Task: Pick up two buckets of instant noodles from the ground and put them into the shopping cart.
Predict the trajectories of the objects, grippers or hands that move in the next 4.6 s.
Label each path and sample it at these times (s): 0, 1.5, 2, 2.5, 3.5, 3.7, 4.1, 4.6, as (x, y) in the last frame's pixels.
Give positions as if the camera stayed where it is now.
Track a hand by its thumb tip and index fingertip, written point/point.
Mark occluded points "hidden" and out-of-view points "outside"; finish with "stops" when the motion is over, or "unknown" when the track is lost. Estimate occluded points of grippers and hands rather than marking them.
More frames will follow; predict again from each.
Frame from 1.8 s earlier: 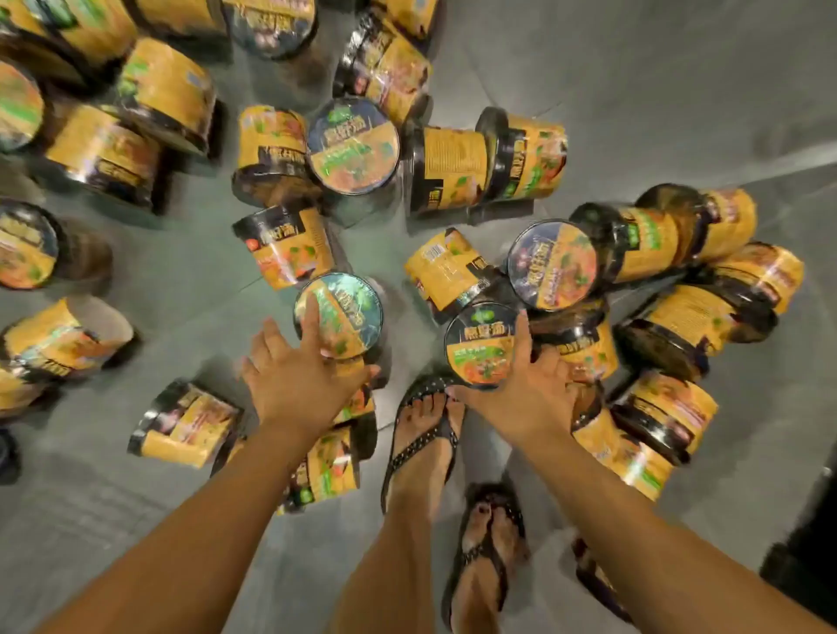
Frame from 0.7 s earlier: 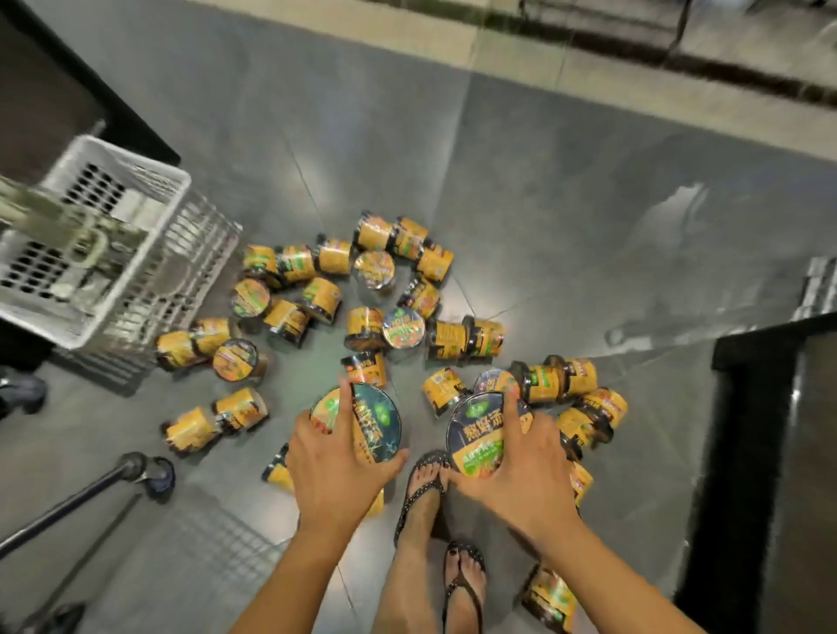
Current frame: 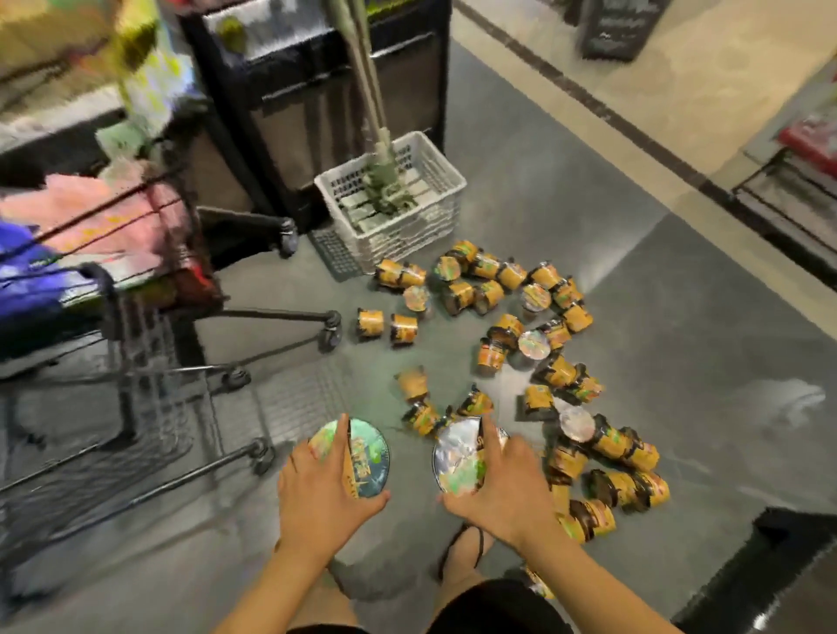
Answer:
yellow instant noodle bucket with green logo: (351, 459) outside outside outside stops
yellow instant noodle bucket with green logo: (471, 455) outside outside outside outside stops
left hand: (394, 493)/(340, 418) outside outside outside outside (51, 374)/(26, 339) (290, 479)/(289, 408) (395, 478)/(407, 409)
right hand: (439, 489)/(488, 406) outside outside outside outside/(67, 321) (106, 377)/(175, 337) (346, 503)/(421, 478) (440, 525)/(509, 537)

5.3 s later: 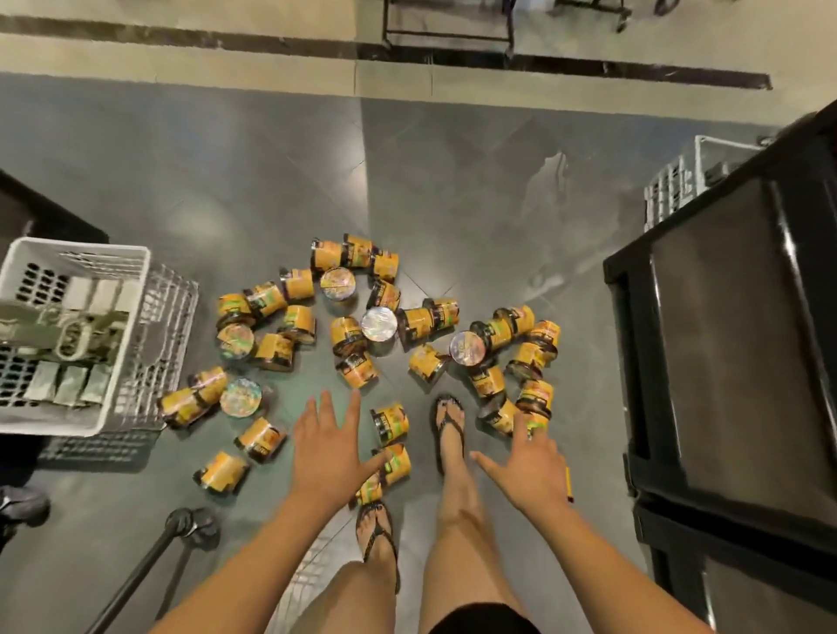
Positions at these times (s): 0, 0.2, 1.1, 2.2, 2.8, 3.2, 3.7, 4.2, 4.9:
yellow instant noodle bucket with green logo: (379, 324) (379, 324) (381, 321) (405, 216) (171, 568) outside hidden hidden outside
yellow instant noodle bucket with dark lid: (467, 348) (467, 348) (465, 344) (489, 224) (339, 406) outside hidden hidden outside
left hand: (392, 447)/(352, 384) (404, 384)/(370, 340) (398, 338)/(377, 300) (436, 236)/(387, 202) (279, 546)/(136, 501) outside unknown
right hand: (473, 448)/(519, 409) (460, 390)/(496, 357) (448, 357)/(478, 325) (463, 245)/(501, 208) (326, 477)/(338, 336) outside unknown

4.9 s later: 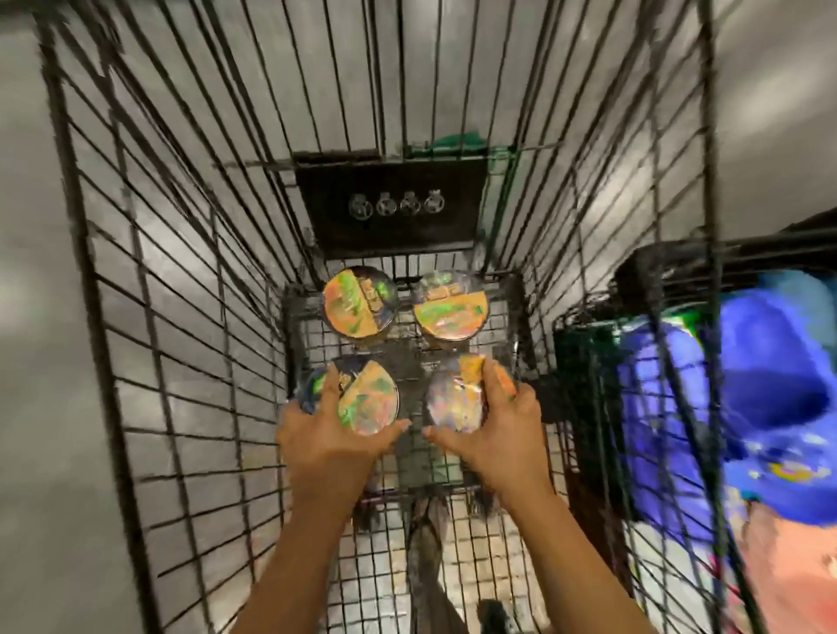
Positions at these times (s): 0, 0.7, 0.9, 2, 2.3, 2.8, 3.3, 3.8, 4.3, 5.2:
yellow instant noodle bucket with green logo: (351, 396) (367, 366) (370, 378) (371, 395) stops
yellow instant noodle bucket with dark lid: (468, 393) (453, 364) (455, 373) (458, 391) stops
left hand: (411, 424)/(330, 368) (411, 377)/(347, 338) (418, 395)/(356, 349) outside outside unknown
right hand: (426, 429)/(492, 354) (414, 396)/(471, 332) (412, 405)/(471, 336) outside outside unknown

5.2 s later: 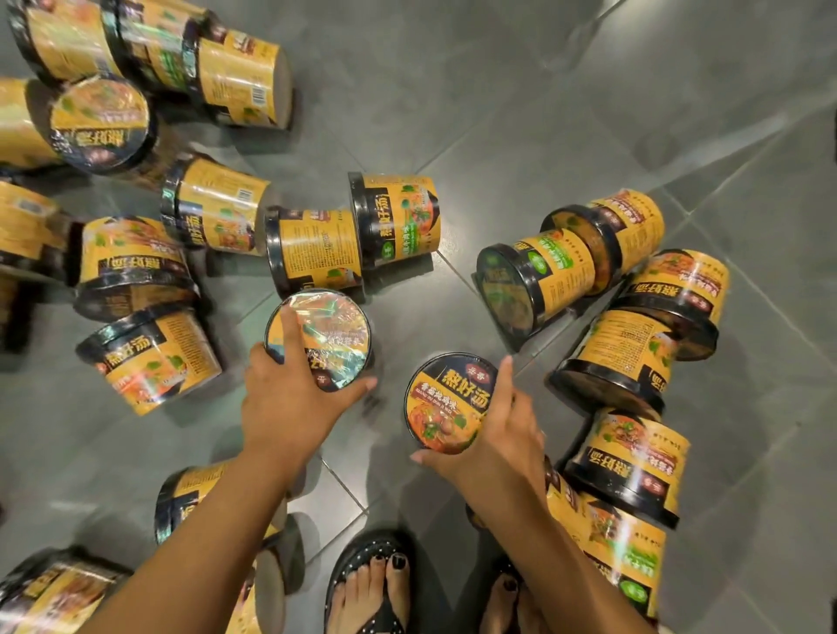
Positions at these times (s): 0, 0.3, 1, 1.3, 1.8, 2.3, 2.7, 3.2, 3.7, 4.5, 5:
yellow instant noodle bucket with dark lid: (318, 340) (322, 335) (170, 356) hidden hidden hidden hidden hidden hidden hidden hidden
yellow instant noodle bucket with dark lid: (452, 401) (454, 395) (488, 395) hidden hidden hidden hidden hidden hidden hidden hidden
left hand: (372, 374)/(284, 301) (379, 379)/(295, 279) (278, 463)/outside unknown
right hand: (405, 451)/(514, 350) (411, 441)/(498, 346) (397, 503)/(579, 295) unknown

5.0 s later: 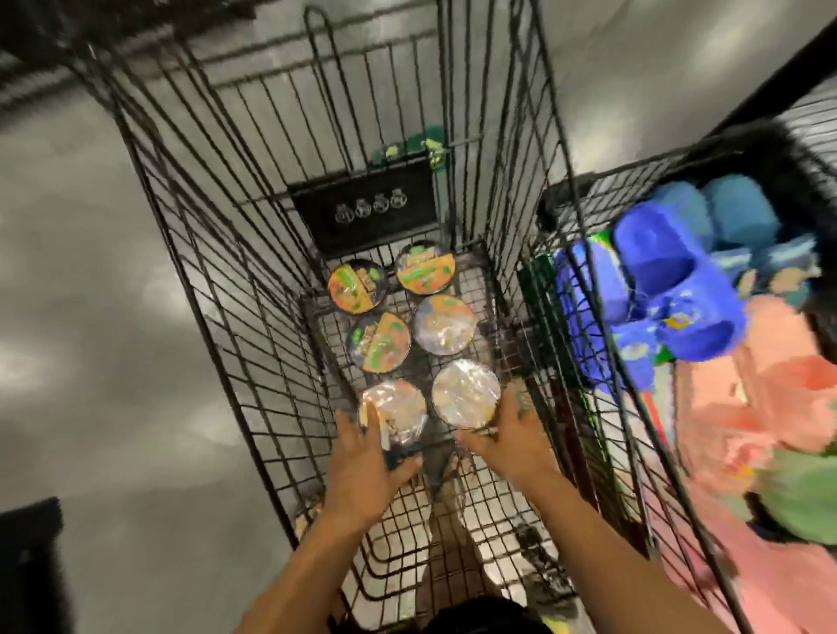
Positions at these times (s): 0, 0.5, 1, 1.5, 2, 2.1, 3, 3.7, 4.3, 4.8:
left hand: (424, 453)/(368, 397) (356, 552)/(363, 454) outside outside outside outside outside outside outside outside
right hand: (454, 430)/(510, 382) (381, 579)/(459, 545) outside outside outside outside outside outside outside outside

